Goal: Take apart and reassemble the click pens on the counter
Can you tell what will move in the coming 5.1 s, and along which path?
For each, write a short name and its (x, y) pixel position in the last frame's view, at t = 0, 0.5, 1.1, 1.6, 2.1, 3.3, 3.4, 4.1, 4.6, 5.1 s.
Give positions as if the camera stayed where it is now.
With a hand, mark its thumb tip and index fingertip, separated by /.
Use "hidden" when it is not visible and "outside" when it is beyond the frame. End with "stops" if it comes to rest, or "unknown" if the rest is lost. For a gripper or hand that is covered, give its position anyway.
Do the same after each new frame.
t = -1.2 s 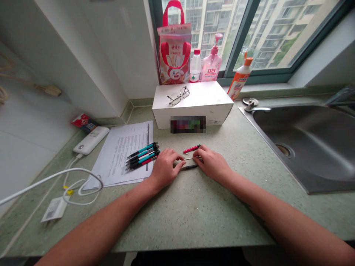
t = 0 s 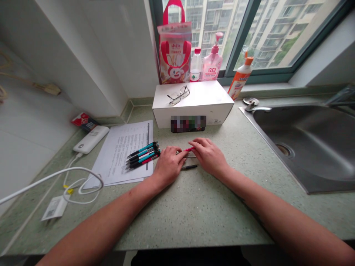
black pen grip section: (189, 168) (189, 168) (189, 168) (189, 168) (189, 168) (189, 168) (189, 168) (175, 147) (172, 144) (173, 145)
thin white ink refill: (190, 157) (190, 157) (189, 158) (189, 158) (190, 156) (180, 153) (182, 149) (186, 139) (184, 142) (184, 145)
left hand: (185, 158)/(188, 152) (183, 156)/(184, 155) (183, 155)/(182, 156) (182, 156)/(183, 152) (180, 155)/(180, 157) (180, 154)/(179, 146) (181, 155)/(177, 143) (175, 150)/(175, 148) (171, 146)/(170, 144) (170, 146)/(171, 144)
right hand: (192, 150)/(189, 146) (195, 151)/(194, 151) (191, 153)/(191, 154) (193, 151)/(191, 152) (199, 147)/(195, 147) (194, 151)/(192, 152) (195, 150)/(193, 150) (204, 149)/(193, 140) (204, 150)/(190, 143) (204, 151)/(189, 144)

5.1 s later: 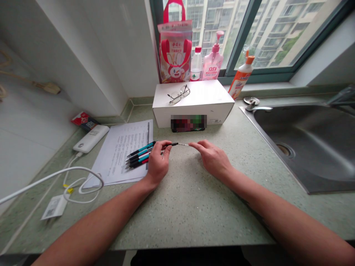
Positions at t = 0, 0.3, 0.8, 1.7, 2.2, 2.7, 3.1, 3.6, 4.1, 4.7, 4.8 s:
black pen grip section: (172, 145) (176, 147) (181, 152) (182, 152) (181, 155) (181, 157) (181, 153) (183, 155) (182, 157) (183, 154) (183, 153)
left hand: (170, 146)/(171, 144) (173, 148)/(175, 146) (179, 152)/(181, 151) (180, 154)/(181, 151) (182, 156)/(182, 155) (183, 158)/(184, 158) (184, 157)/(182, 150) (183, 157)/(183, 155) (184, 158)/(184, 157) (182, 155)/(182, 153) (182, 155)/(181, 153)
right hand: (204, 151)/(189, 144) (204, 151)/(189, 145) (195, 154)/(187, 152) (196, 154)/(187, 152) (191, 157)/(188, 155) (189, 158)/(188, 159) (191, 156)/(189, 157) (190, 156)/(189, 156) (189, 158)/(188, 158) (191, 155)/(190, 156) (191, 155)/(191, 156)

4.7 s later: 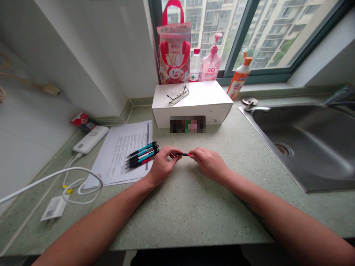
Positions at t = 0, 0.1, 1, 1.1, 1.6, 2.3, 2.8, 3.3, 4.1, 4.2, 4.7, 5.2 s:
left hand: (181, 156)/(181, 153) (181, 155)/(180, 153) (182, 157)/(181, 154) (182, 157)/(181, 155) (182, 161)/(185, 160) (183, 159)/(184, 158) (181, 158)/(183, 157) (181, 157)/(182, 155) (184, 161)/(184, 158) stops
right hand: (190, 156)/(189, 156) (190, 156)/(190, 156) (190, 157)/(188, 157) (190, 157)/(188, 158) (190, 159)/(189, 167) (191, 156)/(193, 163) (190, 156)/(190, 158) (190, 155)/(191, 158) (197, 144)/(194, 135) (197, 144)/(195, 134) (197, 144)/(196, 133) (196, 147)/(197, 131)

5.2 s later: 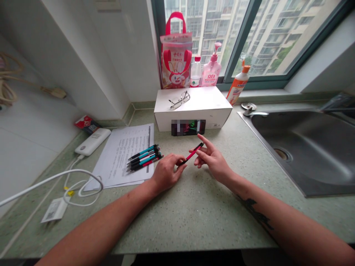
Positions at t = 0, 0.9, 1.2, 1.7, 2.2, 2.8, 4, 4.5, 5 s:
red click pen (barrel): (191, 154) (214, 142) (215, 142) stops
black pen grip section: (183, 163) hidden hidden hidden hidden hidden hidden (225, 158) (225, 158)
left hand: (185, 164)/(185, 161) (183, 163)/(184, 159) (181, 162)/(183, 158) (151, 151)/(153, 150) (156, 149)/(158, 148) (152, 149)/(155, 149) (178, 155)/(178, 153) (177, 154)/(178, 154) (179, 156)/(180, 156)
right hand: (197, 150)/(198, 134) (213, 143)/(217, 135) (216, 143)/(217, 136) (214, 144)/(218, 133) (201, 149)/(198, 143) (200, 152)/(195, 148) (197, 148)/(198, 157) (195, 152)/(191, 156) (193, 156)/(192, 159)

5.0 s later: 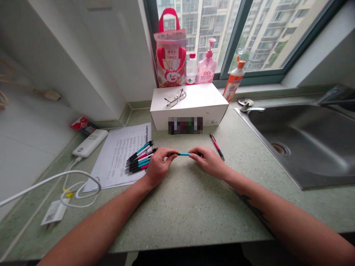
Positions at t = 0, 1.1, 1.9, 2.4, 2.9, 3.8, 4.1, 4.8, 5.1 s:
teal click pen (barrel): (184, 154) (189, 155) (195, 149) (193, 150) (193, 155) (186, 155) stops
thin white ink refill: hidden hidden (186, 152) (184, 148) (184, 154) (187, 153) (188, 149) (191, 149) (184, 164)
right hand: (190, 154)/(190, 158) (188, 158)/(187, 156) (195, 148)/(192, 149) (195, 149)/(193, 149) (196, 153)/(194, 155) (188, 156)/(187, 152) (201, 146)/(196, 146) (203, 147)/(198, 149) (195, 160)/(193, 162)

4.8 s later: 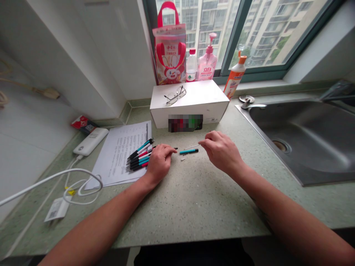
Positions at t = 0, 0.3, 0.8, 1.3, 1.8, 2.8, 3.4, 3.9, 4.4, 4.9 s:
black pen grip section: (175, 149) (175, 148) (186, 158) (185, 156) (186, 156) (188, 156) (188, 156) (187, 160) (186, 164) (188, 155)
thin white ink refill: (192, 146) (185, 161) (183, 161) stops
left hand: (171, 152)/(177, 153) (171, 152)/(176, 153) (182, 160)/(184, 157) (181, 157)/(182, 157) (181, 157)/(182, 156) (180, 157)/(181, 157) (179, 158)/(181, 158) (174, 155)/(177, 156) (176, 157)/(177, 158) (181, 157)/(181, 157)
right hand: (204, 144)/(199, 146) (195, 158)/(194, 159) (187, 160)/(188, 157) (189, 156)/(189, 157) (188, 158)/(189, 155) (186, 159)/(186, 155) (188, 157)/(186, 155) (187, 162)/(186, 161) (188, 164)/(186, 163) (190, 156)/(187, 155)

